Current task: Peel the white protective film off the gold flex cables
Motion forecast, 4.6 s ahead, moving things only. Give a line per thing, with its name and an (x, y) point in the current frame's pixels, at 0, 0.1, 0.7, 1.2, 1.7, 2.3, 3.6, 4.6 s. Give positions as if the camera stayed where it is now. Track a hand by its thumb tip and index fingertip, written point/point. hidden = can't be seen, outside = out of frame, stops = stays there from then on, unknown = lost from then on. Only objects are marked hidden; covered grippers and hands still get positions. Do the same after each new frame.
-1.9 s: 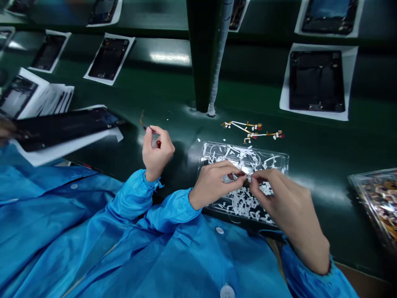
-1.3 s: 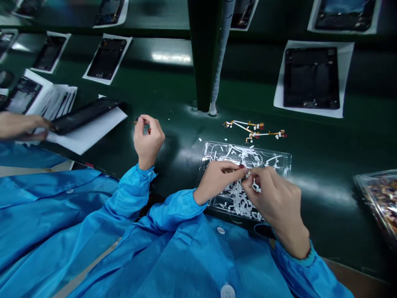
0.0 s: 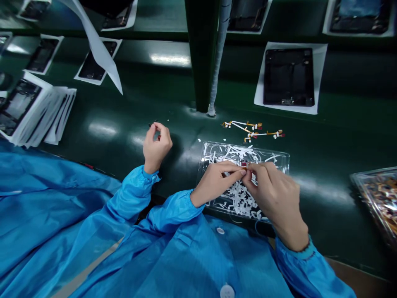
gold flex cable: (245, 167) (245, 168) (246, 169) (242, 168) (238, 169) (239, 167) (162, 136) (162, 136)
gold flex cable: (265, 134) (265, 134) (265, 134) (265, 134) (265, 134) (265, 134) (278, 143) (258, 195)
right hand: (248, 172)/(250, 170) (253, 173)/(255, 173) (253, 172)/(251, 172) (247, 171)/(247, 173) (240, 171)/(241, 173) (247, 171)/(247, 172) (281, 144)/(280, 142) (259, 199)/(255, 190)

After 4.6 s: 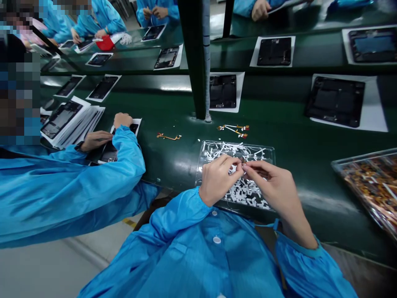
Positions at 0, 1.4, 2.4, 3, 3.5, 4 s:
gold flex cable: (243, 166) (239, 155) (233, 152) (238, 159) (247, 156) (239, 153)
left hand: (240, 165)/(242, 164) (237, 161)/(239, 158) (225, 147)/(229, 148) (235, 159)/(236, 160) (225, 154)/(228, 150) (239, 157)/(239, 155)
right hand: (244, 169)/(243, 167) (241, 159)/(240, 160) (243, 164)/(241, 165) (240, 166)/(235, 162) (251, 168)/(250, 141) (247, 161)/(241, 144)

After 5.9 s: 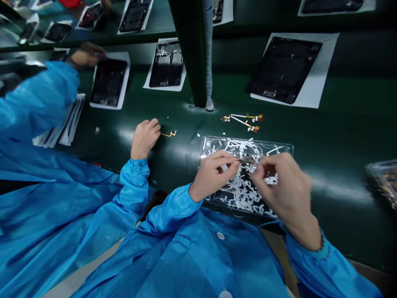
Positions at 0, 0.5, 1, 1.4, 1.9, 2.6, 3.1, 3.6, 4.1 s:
gold flex cable: (244, 161) (204, 156) (169, 141) (169, 140) (173, 141) stops
gold flex cable: (246, 116) (246, 116) (238, 115) (232, 115) (241, 115) (250, 171) (259, 171) (246, 170) (249, 165)
left hand: (239, 163)/(243, 164) (200, 161)/(207, 159) (164, 166)/(172, 156) (173, 157)/(178, 160) (199, 161)/(201, 153) (246, 172)/(247, 166) (254, 171)/(258, 170) (239, 168)/(245, 166) (244, 163)/(247, 161)
right hand: (260, 169)/(258, 170) (203, 157)/(201, 157) (194, 112)/(195, 114) (228, 119)/(232, 114) (244, 117)/(246, 119) (252, 178)/(246, 175) (263, 179)/(252, 175) (250, 176)/(244, 174) (255, 173)/(251, 170)

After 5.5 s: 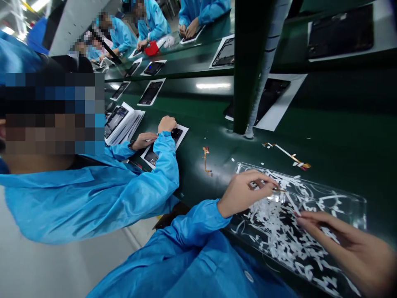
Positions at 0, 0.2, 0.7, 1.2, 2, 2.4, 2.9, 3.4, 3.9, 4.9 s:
gold flex cable: (279, 190) (287, 199) (295, 207) (328, 195) (298, 209) (293, 202) (295, 198) (289, 193) (288, 194) (283, 194)
left hand: (271, 185)/(276, 184) (276, 189)/(281, 184) (290, 209)/(294, 211) (282, 201)/(293, 195) (295, 210)/(296, 212) (294, 203)/(288, 206) (296, 199)/(293, 204) (290, 196)/(296, 202) (287, 198)/(293, 201) (279, 194)/(285, 202)
right hand: (299, 222)/(297, 218) (302, 220)/(296, 217) (301, 217)/(292, 215) (357, 248)/(349, 209) (310, 215)/(302, 215) (301, 208)/(297, 210) (301, 214)/(301, 204) (294, 207)/(294, 194) (293, 205)/(294, 201) (290, 200)/(288, 199)

